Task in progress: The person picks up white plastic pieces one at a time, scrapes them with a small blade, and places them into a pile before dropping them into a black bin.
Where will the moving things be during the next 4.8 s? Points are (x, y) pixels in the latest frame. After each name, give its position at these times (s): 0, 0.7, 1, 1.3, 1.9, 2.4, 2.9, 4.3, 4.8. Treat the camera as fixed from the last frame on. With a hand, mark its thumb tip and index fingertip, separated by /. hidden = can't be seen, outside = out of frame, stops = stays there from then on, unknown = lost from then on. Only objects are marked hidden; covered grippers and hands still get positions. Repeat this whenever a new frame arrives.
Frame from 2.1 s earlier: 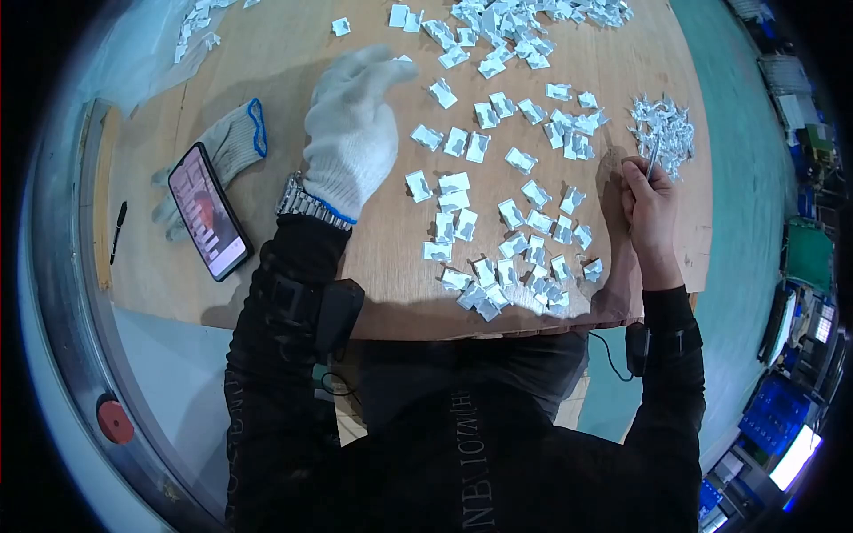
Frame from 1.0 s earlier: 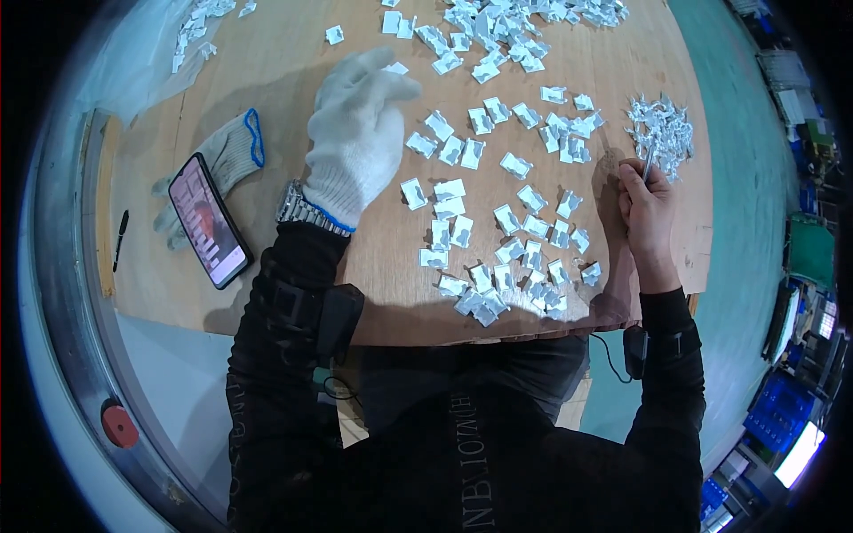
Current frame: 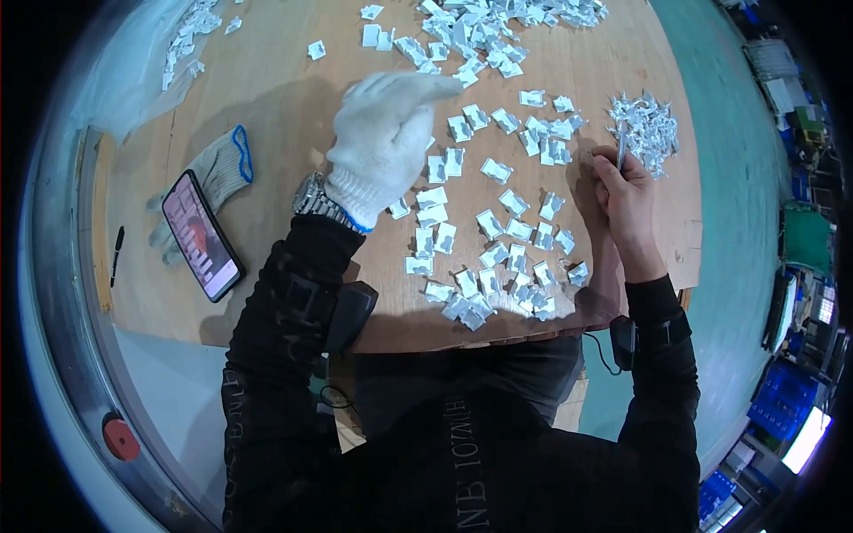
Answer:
small metal blade: (621, 151) (617, 142) (495, 97) (493, 87) (522, 86) (486, 112) (462, 147) (493, 137) (471, 155)
white plastic piece: (476, 116) (476, 116) (476, 116) (476, 110) (477, 101) (441, 111) (426, 103) (414, 123) (414, 152)
left hand: (424, 104)/(451, 86) (446, 110)/(459, 92) (428, 94)/(438, 81) (426, 87)/(438, 75) (396, 99)/(401, 67) (412, 116)/(450, 96) (400, 110)/(433, 90) (387, 91)/(427, 122) (399, 107)/(433, 171)
right hand: (599, 158)/(592, 154) (594, 148)/(588, 143) (483, 124)/(500, 116) (483, 114)/(498, 112) (480, 115)/(492, 117) (448, 137)/(462, 119) (469, 154)/(437, 166) (506, 150)/(478, 157) (483, 170)/(469, 172)

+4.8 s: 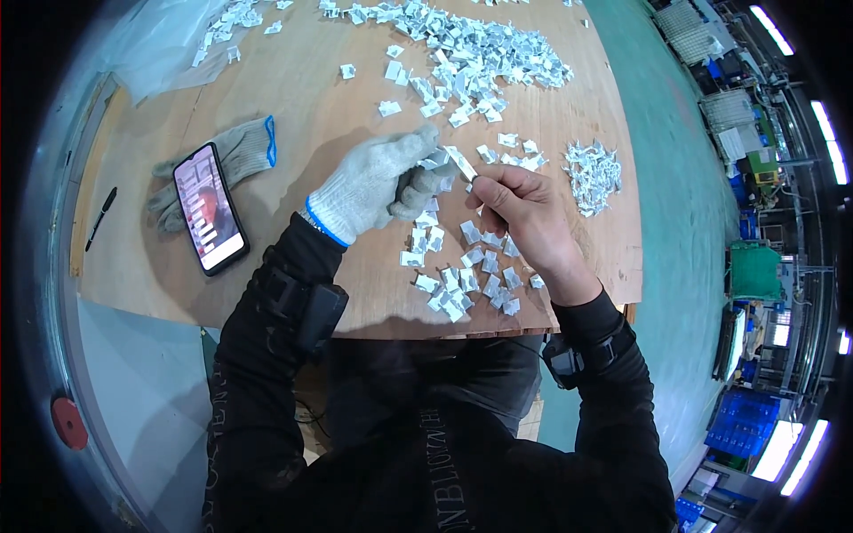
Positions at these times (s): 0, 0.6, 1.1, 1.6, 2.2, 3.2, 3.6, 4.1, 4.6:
small metal blade: (468, 171) (474, 174) (477, 190) (477, 188) (482, 185) (481, 170) (483, 163) (490, 174) (571, 228)
white plastic piece: (435, 159) (440, 165) (441, 167) (442, 169) (440, 161) (445, 164) (445, 158) (452, 173) (544, 235)
left hand: (429, 125)/(442, 177) (436, 134)/(438, 178) (436, 138)/(429, 174) (438, 140)/(425, 176) (445, 137)/(431, 161) (449, 142)/(438, 167) (438, 131)/(439, 161) (446, 151)/(450, 169) (412, 122)/(413, 132)
right hand: (477, 182)/(463, 184) (484, 184)/(469, 179) (483, 203)/(471, 198) (486, 198)/(474, 192) (491, 195)/(481, 200) (458, 169)/(451, 179) (462, 165)/(455, 175) (463, 179)/(455, 188) (550, 235)/(548, 240)

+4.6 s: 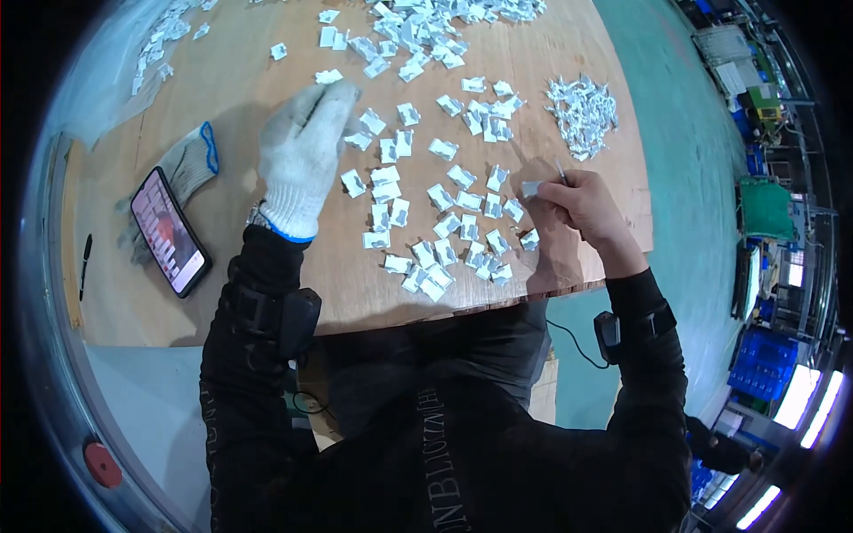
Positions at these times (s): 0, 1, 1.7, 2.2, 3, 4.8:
small metal blade: (564, 177) (526, 151) (518, 164) (519, 127) (459, 109) (440, 150)
white plastic piece: (503, 131) (494, 162) (493, 168) (498, 133) (431, 116) (401, 130)
left hand: (345, 90)/(353, 99) (334, 96)/(337, 94) (335, 92)/(337, 93) (321, 99)/(329, 92) (401, 109)/(418, 114) (379, 108)/(404, 119)
right hand: (541, 187)/(539, 193) (515, 166)/(506, 160) (507, 179)/(501, 173) (517, 148)/(514, 138) (409, 131)/(415, 116) (448, 164)/(441, 162)

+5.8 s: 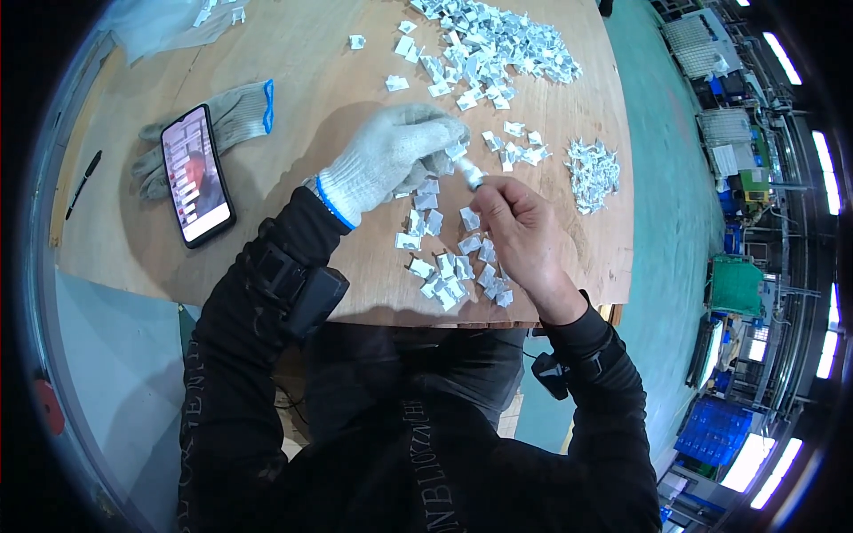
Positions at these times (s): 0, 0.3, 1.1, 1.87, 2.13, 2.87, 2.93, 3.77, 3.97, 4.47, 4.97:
small metal blade: (483, 175) (483, 174) (495, 159) (501, 183) (566, 185) (519, 155) (515, 157) (530, 126) (529, 136) (544, 163) (554, 177)
white plastic piece: (456, 151) (454, 142) (455, 142) (477, 175) (539, 183) (522, 196) stops
white plastic piece: (517, 158) (517, 158) (517, 158) (517, 158) (517, 158) (504, 168) (499, 179) stops
white plastic piece: (525, 149) (525, 149) (525, 149) (525, 149) (525, 149) (525, 149) (525, 149) (525, 149) (518, 151) (507, 168) (507, 168)
white plastic piece: (542, 155) (542, 155) (542, 155) (542, 155) (542, 155) hidden hidden hidden hidden (528, 160) (514, 169)
left hand: (450, 123)/(462, 138) (444, 115)/(460, 139) (443, 118)/(463, 139) (461, 164)/(468, 166) (449, 125)/(459, 132) (432, 110)/(441, 115) (431, 110)/(440, 116) unknown

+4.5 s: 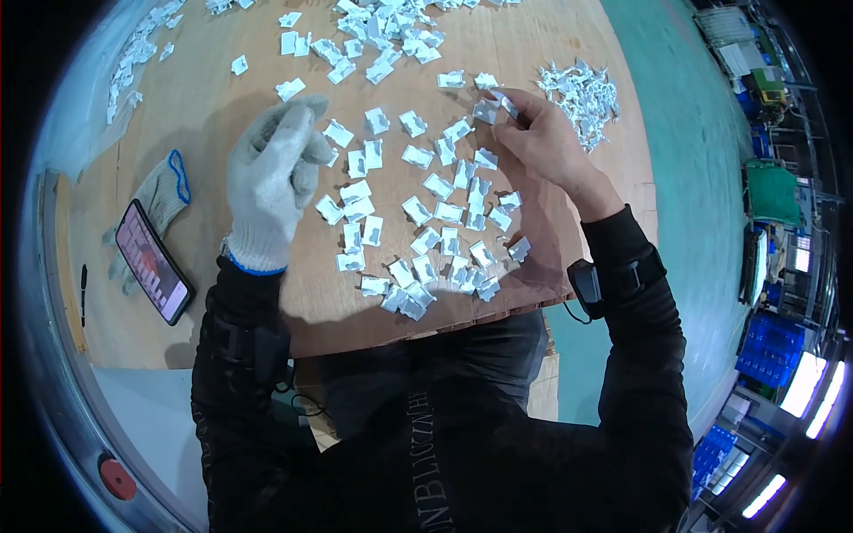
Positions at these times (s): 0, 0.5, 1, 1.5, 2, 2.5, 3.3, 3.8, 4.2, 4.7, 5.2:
small metal blade: (510, 108) (529, 121) (531, 106) (534, 92) (517, 70) (544, 101) (422, 97) (447, 115) (414, 119) (412, 143) (390, 192)
white plastic piece: (485, 112) (473, 127) (473, 127) (473, 127) (473, 127) hidden hidden hidden hidden hidden hidden
white plastic piece: (499, 98) (499, 98) (497, 98) (483, 116) (483, 116) (522, 100) (388, 99) (391, 113) (358, 137) (364, 139) (362, 153)
left hand: (296, 114)/(318, 108) (292, 120)/(315, 108) (292, 119)/(315, 110) (292, 122)/(313, 111) (296, 120)/(317, 112) (331, 103)/(348, 106) (354, 121)/(379, 92) (353, 122)/(389, 121) (332, 113)/(367, 121) (341, 113)/(376, 124) (342, 120)/(368, 121)
right hand: (497, 122)/(491, 107) (503, 137)/(501, 130) (511, 117)/(508, 109) (515, 104)/(512, 91) (494, 91)/(491, 80) (538, 99)/(540, 109) (382, 106)/(382, 113) (401, 122)/(398, 124) (403, 134)/(389, 142) (419, 158)/(412, 145) (409, 192)/(406, 186)

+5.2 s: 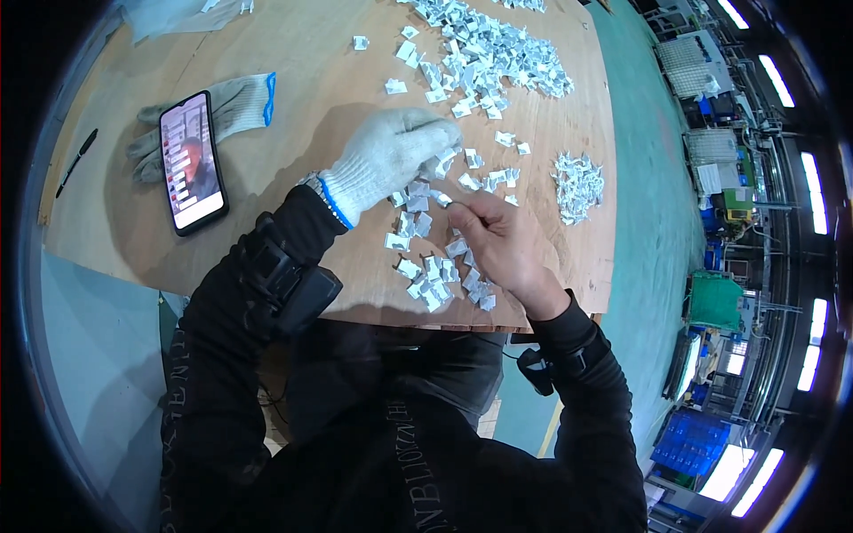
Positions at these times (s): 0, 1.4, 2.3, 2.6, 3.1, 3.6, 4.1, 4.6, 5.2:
small metal blade: (444, 201) (450, 187) (474, 168) (485, 170) (478, 166) (485, 166) (555, 223) (534, 145) (523, 148)
white plastic piece: (445, 161) (449, 154) (452, 146) (460, 154) (455, 155) (462, 160) (528, 222) (530, 229) (530, 229)
white plastic piece: (522, 148) (522, 148) (522, 148) (522, 148) (522, 148) (522, 148) (522, 148) (522, 148) (506, 139)
left hand: (450, 131)/(457, 141) (450, 132)/(456, 141) (448, 117)/(454, 145) (455, 135)/(450, 142) (454, 138)/(449, 143) (459, 143)/(457, 149) (442, 113)/(446, 117) (433, 114)/(436, 121) (451, 140)/(454, 132)
right hand: (463, 206)/(455, 201) (456, 199)/(451, 197) (472, 183)/(458, 180) (458, 171)/(451, 166) (455, 155)/(446, 165) (460, 163)/(454, 168) (534, 226)/(530, 225) (526, 148)/(530, 145) (506, 156)/(515, 147)

